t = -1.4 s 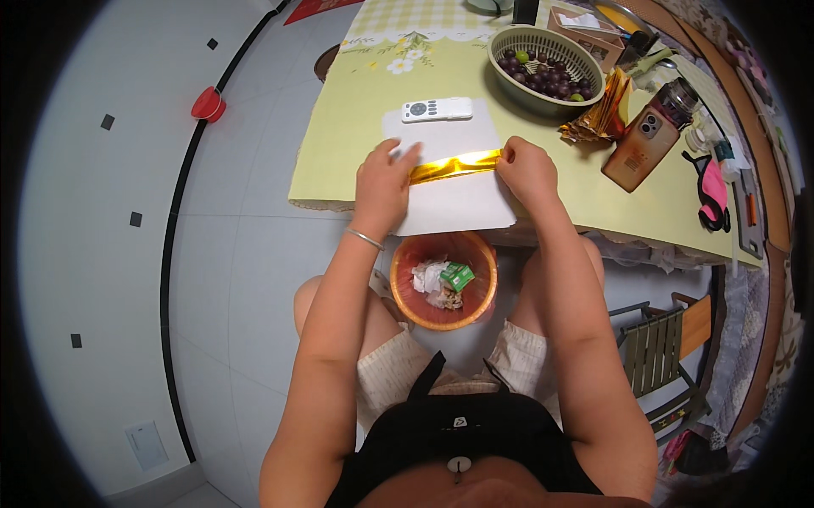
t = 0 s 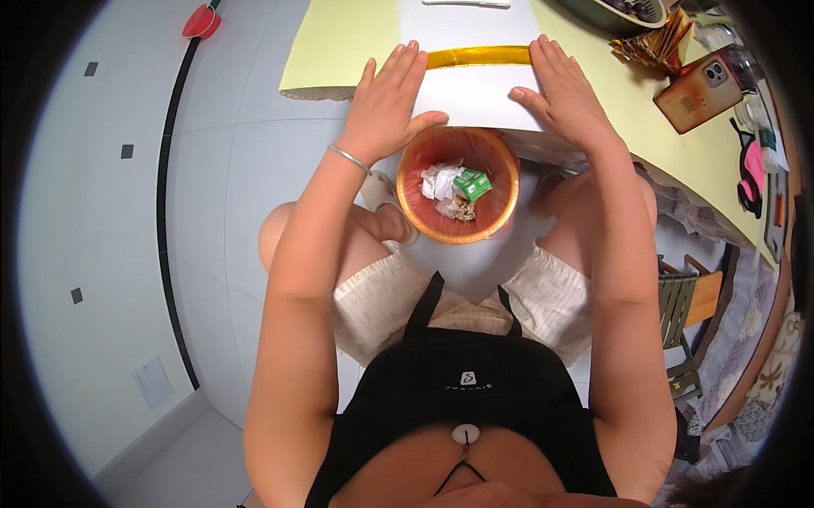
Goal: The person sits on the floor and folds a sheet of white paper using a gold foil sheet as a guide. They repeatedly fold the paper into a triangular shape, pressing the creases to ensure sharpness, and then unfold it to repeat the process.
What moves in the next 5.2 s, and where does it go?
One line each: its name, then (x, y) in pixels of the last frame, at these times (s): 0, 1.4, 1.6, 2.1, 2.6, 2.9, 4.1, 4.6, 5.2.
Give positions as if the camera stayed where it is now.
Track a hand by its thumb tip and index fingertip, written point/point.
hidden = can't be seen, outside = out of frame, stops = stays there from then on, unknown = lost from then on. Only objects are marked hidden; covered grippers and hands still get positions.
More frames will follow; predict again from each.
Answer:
gold foil paper sheet with white back: (478, 56) (497, 51) (494, 18) (508, 51) (461, 73) (433, 60) (477, 84) (472, 76) (470, 72)
left hand: (445, 115)/(423, 53) (474, 65)/(470, 63) (458, 38)/(461, 38) (429, 16)/(446, 6) (481, 108)/(446, 49) (497, 133)/(483, 77) (433, 128)/(439, 122) (444, 105)/(441, 97) (422, 81)/(415, 76)
right hand: (512, 89)/(537, 42) (591, 32)/(563, 33) (567, 37)/(554, 40) (523, 55)/(556, 6) (507, 88)/(491, 61) (506, 88)/(501, 58) (516, 128)/(520, 126) (510, 106)/(517, 99) (508, 66)/(515, 66)

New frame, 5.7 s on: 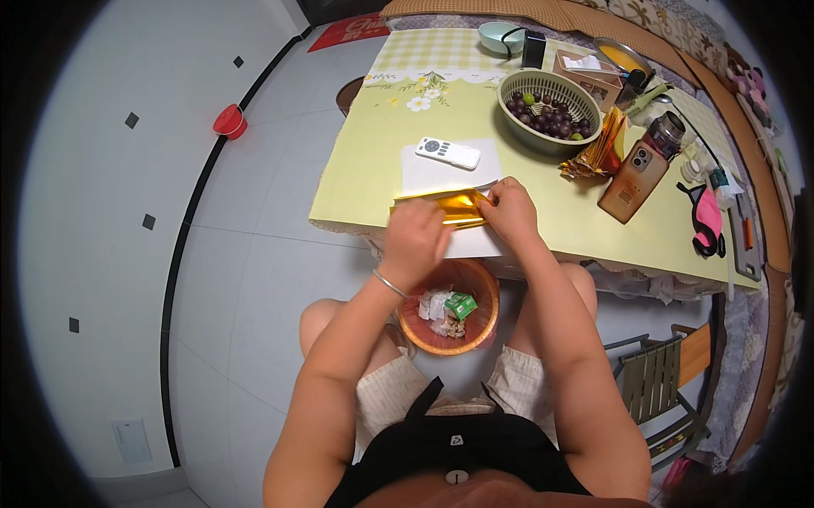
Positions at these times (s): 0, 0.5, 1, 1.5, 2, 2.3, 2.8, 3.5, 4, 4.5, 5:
left hand: (451, 235)/(439, 209) (476, 260)/(455, 208) stops
right hand: (482, 204)/(492, 206) (489, 199)/(497, 201) (492, 197)/(499, 199) (490, 196)/(499, 199) (492, 194)/(502, 192) (472, 213)/(474, 196) (440, 256)/(449, 205) (441, 258)/(452, 205) (454, 255)/(463, 204) (466, 247)/(480, 199) (474, 234)/(479, 199)

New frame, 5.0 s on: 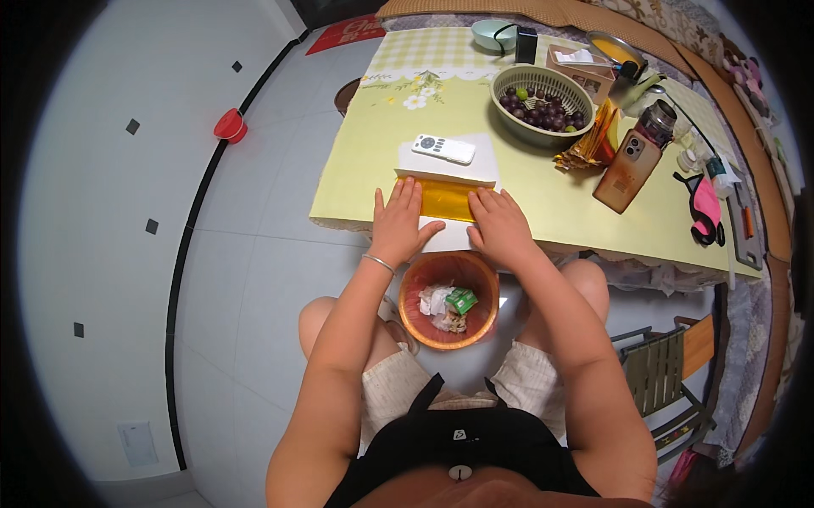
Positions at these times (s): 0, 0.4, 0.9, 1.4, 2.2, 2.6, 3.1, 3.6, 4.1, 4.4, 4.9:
left hand: (440, 224)/(417, 185) (452, 225)/(453, 213) (464, 222)/(458, 217) (452, 202)/(442, 208) (455, 201)/(443, 210) (436, 221)/(427, 216) (410, 231)/(417, 219) (425, 221)/(423, 216) (421, 204)/(414, 204) stops
right hand: (472, 227)/(476, 192) (481, 226)/(481, 210) (482, 210)/(488, 203) (475, 201)/(477, 180) (454, 243)/(461, 191) (457, 251)/(440, 212) (482, 235)/(471, 224) (453, 230)/(462, 219) (457, 224)/(468, 220) (458, 224)/(457, 204) (459, 224)/(451, 198)

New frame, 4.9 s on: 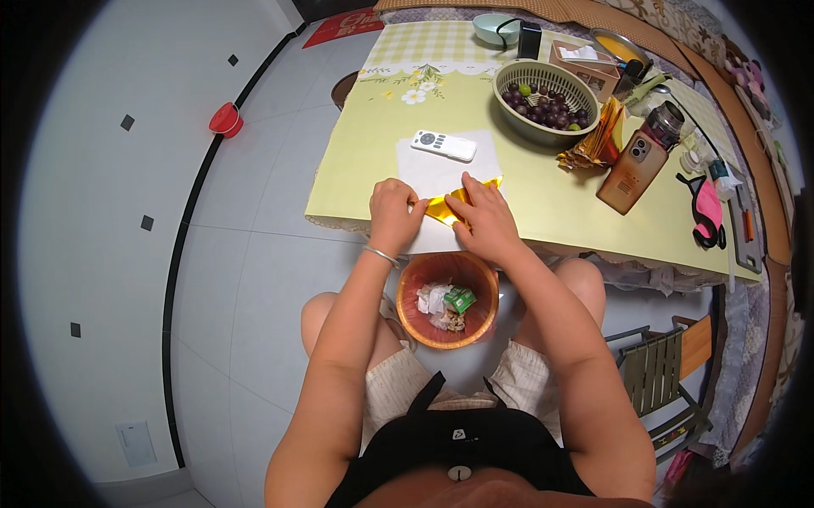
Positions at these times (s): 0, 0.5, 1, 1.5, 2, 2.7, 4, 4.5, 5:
gold foil paper sheet with white back: (443, 207) (444, 207) (449, 206) (460, 207) (464, 212) (465, 207) (426, 252) (400, 292) (398, 317)
left hand: (423, 203)/(413, 204) (426, 222)/(430, 204) (435, 230)/(439, 206) (442, 202)/(429, 171) (444, 209)/(446, 196) (463, 243)/(451, 194) (405, 275)/(404, 265) (402, 320)/(402, 305) (398, 328)/(394, 313)
right hand: (459, 223)/(451, 196) (458, 224)/(450, 196) (460, 221)/(453, 190) (484, 187)/(466, 154) (476, 202)/(462, 192) (480, 202)/(477, 175) (453, 233)/(448, 224) (421, 271)/(416, 262) (414, 306)/(409, 297)

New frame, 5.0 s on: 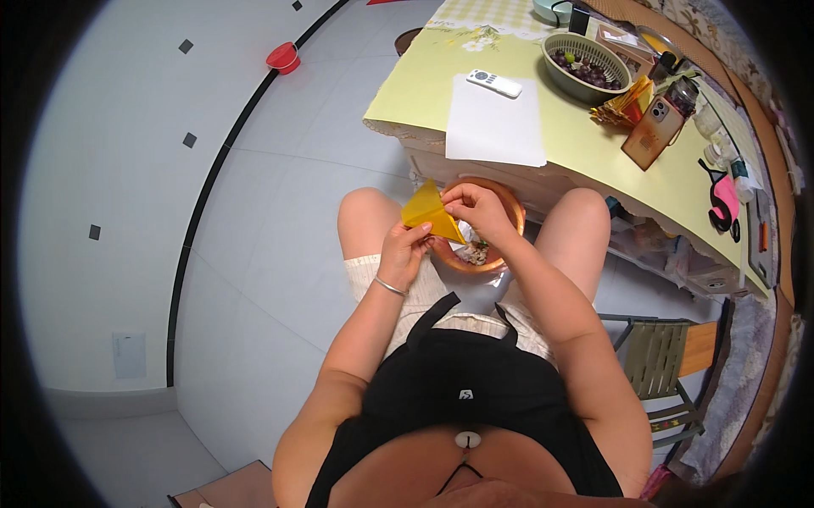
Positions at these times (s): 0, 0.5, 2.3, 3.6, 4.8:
gold foil paper sheet with white back: (430, 215) (418, 209) (415, 217) (432, 243) (430, 246)
left hand: (428, 224)/(427, 211) (408, 220)/(415, 207) (373, 210)/(369, 200) (434, 226)/(433, 207) (428, 217)/(431, 214)
right hand: (446, 207)/(443, 199) (440, 221)/(436, 212) (453, 211)/(450, 190) (449, 216)/(452, 221) (446, 222)/(451, 226)

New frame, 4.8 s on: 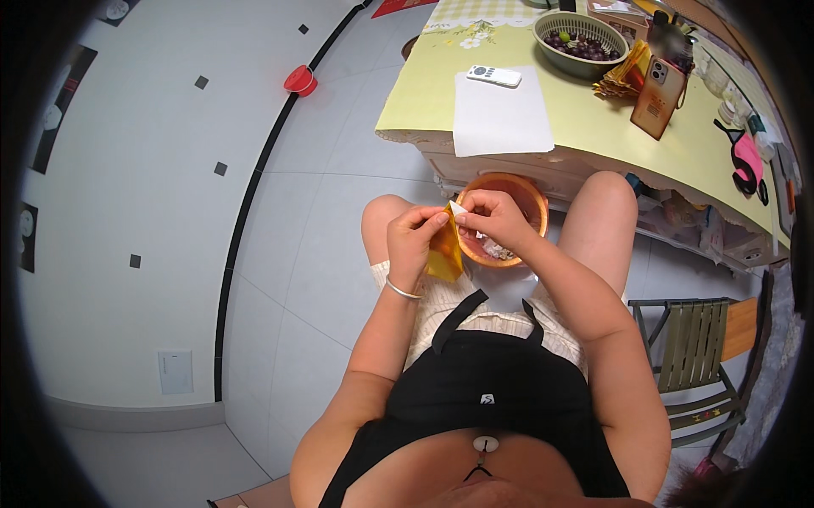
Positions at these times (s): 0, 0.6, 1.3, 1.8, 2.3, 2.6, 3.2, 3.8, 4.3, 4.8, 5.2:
gold foil paper sheet with white back: (445, 244) (450, 243) (453, 246) (460, 246) (468, 238) (477, 226) (478, 223) (467, 211) (436, 217) (450, 229) (453, 239)
left hand: (441, 215)/(444, 212) (448, 217)/(449, 210) (450, 218)/(452, 215) (456, 223)/(457, 219) (457, 230)/(456, 229) (448, 242)/(449, 241) (449, 250)/(451, 247) (446, 229)/(445, 225) (422, 217)/(434, 220) (431, 224)/(440, 227) (440, 229)/(445, 231)
right hand: (458, 218)/(463, 222) (459, 214)/(466, 216) (459, 216)/(464, 217) (465, 207)/(466, 207) (473, 193)/(476, 197) (490, 173)/(491, 177) (490, 170)/(491, 174) (464, 216)/(463, 209) (468, 224)/(444, 211) (460, 210)/(463, 216) (452, 220)/(463, 222)

